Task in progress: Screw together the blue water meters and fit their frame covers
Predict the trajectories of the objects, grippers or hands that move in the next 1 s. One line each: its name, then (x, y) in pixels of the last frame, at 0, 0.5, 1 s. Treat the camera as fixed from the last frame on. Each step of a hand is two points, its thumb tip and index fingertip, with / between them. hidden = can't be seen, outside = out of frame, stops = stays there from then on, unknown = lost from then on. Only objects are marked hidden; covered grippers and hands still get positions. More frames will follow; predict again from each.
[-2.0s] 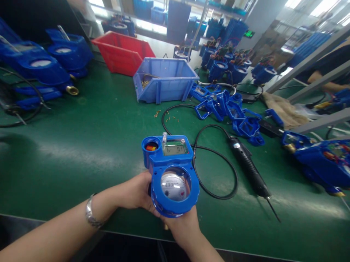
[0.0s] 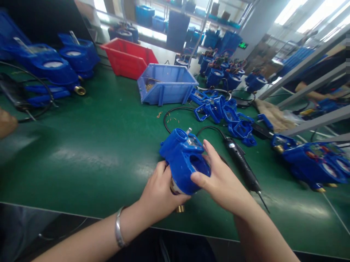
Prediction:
blue water meter with cover fitted: (184, 164) (189, 165) (193, 168)
left hand: (185, 193)/(180, 167) (179, 163)/(180, 160) (180, 153)/(175, 148)
right hand: (188, 173)/(202, 140) (199, 163)/(209, 145) (206, 176)/(202, 154)

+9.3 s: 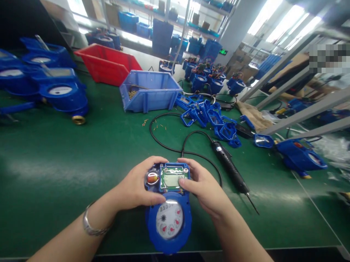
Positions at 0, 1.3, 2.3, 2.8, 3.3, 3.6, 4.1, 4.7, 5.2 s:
blue water meter: (168, 204) (169, 204) (169, 206) (170, 204) (170, 203) (169, 204) (167, 202) (167, 203) (171, 217)
blue frame cover: (225, 132) (225, 132) (226, 131) (238, 135) (184, 145) (176, 141) (184, 144) (204, 146) (239, 182)
right hand: (177, 180)/(177, 159) (183, 184)/(173, 162) (223, 131)/(223, 135) (241, 138)/(248, 138) (191, 158)/(191, 160) (184, 153)/(186, 157) (190, 158)/(191, 159) (214, 160)/(214, 159) (241, 205)/(213, 197)

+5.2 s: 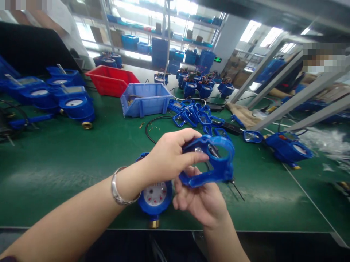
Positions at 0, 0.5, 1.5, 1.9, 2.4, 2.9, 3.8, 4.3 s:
blue water meter: (155, 191) (155, 191) (155, 191) (155, 191) (155, 191) (153, 183) (153, 185) (156, 184)
blue frame cover: (208, 160) (211, 169) (222, 170) (210, 168) (190, 150) (139, 148) (138, 154) (146, 156)
left hand: (205, 152)/(205, 147) (205, 181)/(203, 140) (193, 130)/(202, 106) (209, 165)/(207, 141) (136, 130)/(126, 114) (131, 142)/(149, 151) (143, 168)/(151, 156) (150, 169)/(150, 157)
right hand: (195, 166)/(179, 165) (217, 166)/(196, 152) (237, 169)/(211, 157) (215, 164)/(200, 154) (200, 167)/(204, 140) (153, 173)/(155, 138) (155, 176)/(150, 150) (163, 147)/(157, 154)

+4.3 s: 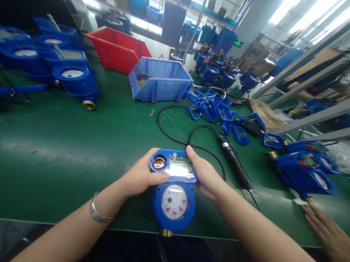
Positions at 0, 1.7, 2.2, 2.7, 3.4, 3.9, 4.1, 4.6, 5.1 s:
blue water meter: (174, 191) hidden hidden (176, 173) (165, 166) (156, 149) stops

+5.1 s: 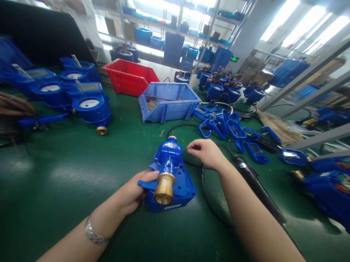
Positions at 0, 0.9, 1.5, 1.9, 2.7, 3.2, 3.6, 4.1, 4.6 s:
blue water meter: (168, 178) (168, 178) (167, 176) (168, 175) (167, 175) (170, 178) (173, 183) (196, 198) (195, 198)
black electric screwdriver: (258, 186) (258, 186) (258, 186) (258, 186) (258, 186) (258, 186) (252, 178) outside (269, 154)
left hand: (164, 176)/(165, 176) (163, 176)/(166, 179) (163, 175)/(166, 176) (163, 173)/(166, 174) (164, 174)/(170, 176) (165, 176)/(171, 178) (168, 180)/(172, 184) (196, 197)/(195, 195) (191, 197)/(192, 189)
right hand: (187, 152)/(184, 152) (190, 193)/(196, 195) (176, 137)/(178, 140) (175, 136)/(175, 139) (170, 200)/(164, 208) (213, 191)/(208, 181) (251, 181)/(259, 169) outside (239, 160)/(250, 145)

